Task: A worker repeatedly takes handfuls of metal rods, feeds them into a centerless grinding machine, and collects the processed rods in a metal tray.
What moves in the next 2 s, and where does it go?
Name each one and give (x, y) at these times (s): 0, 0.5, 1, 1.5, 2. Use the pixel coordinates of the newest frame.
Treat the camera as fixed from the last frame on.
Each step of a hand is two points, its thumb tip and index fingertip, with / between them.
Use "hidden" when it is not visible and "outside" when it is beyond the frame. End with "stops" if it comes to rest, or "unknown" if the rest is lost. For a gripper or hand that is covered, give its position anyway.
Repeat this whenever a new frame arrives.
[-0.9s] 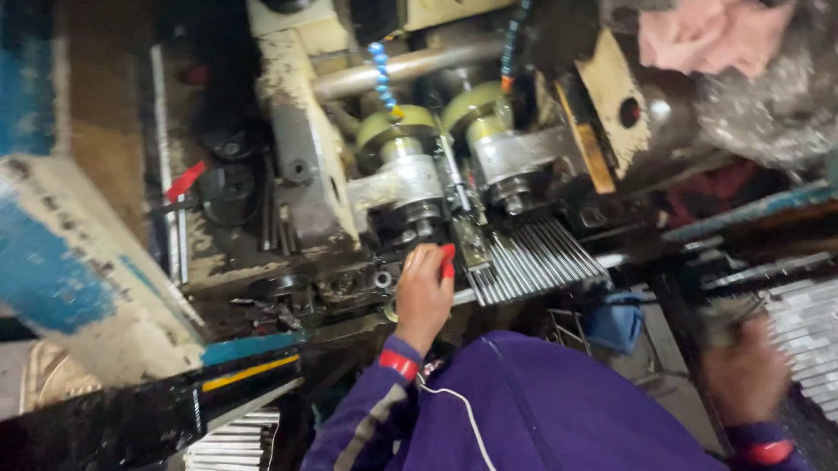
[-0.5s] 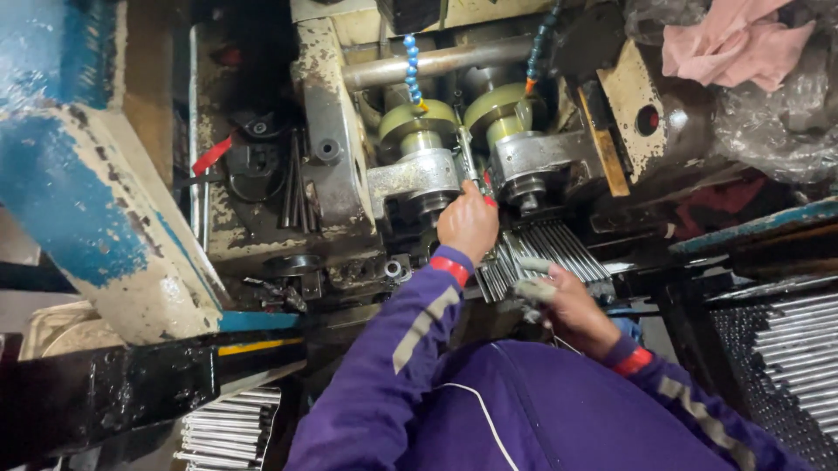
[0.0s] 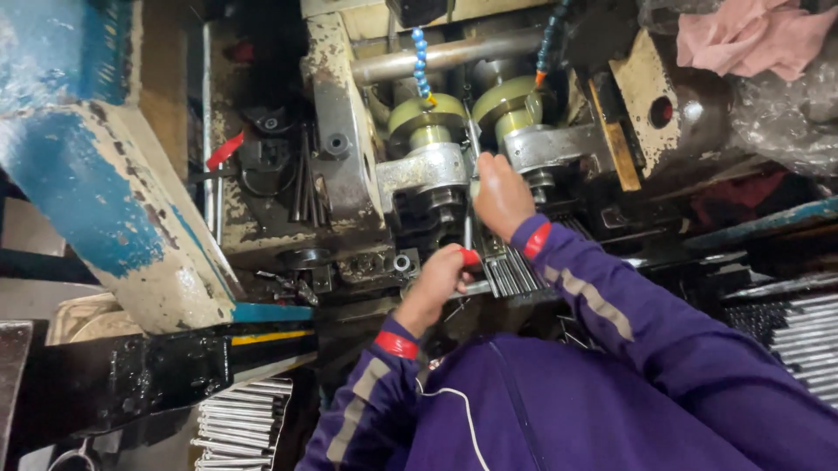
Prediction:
steel rod: (497, 195) (515, 232) (535, 274) (736, 313) outside
steel rod: (474, 141) (493, 165) stops
small metal ring gauge: (402, 263) (450, 262) (510, 261) (474, 276) (441, 289)
left hand: (473, 256)/(476, 262) (435, 272)/(434, 260) (509, 261)/(518, 257) (438, 276)/(436, 264) (455, 287)/(456, 272)
right hand: (482, 186)/(484, 175) (534, 271)/(530, 259) (545, 289)/(540, 272) (565, 286)/(565, 282) outside

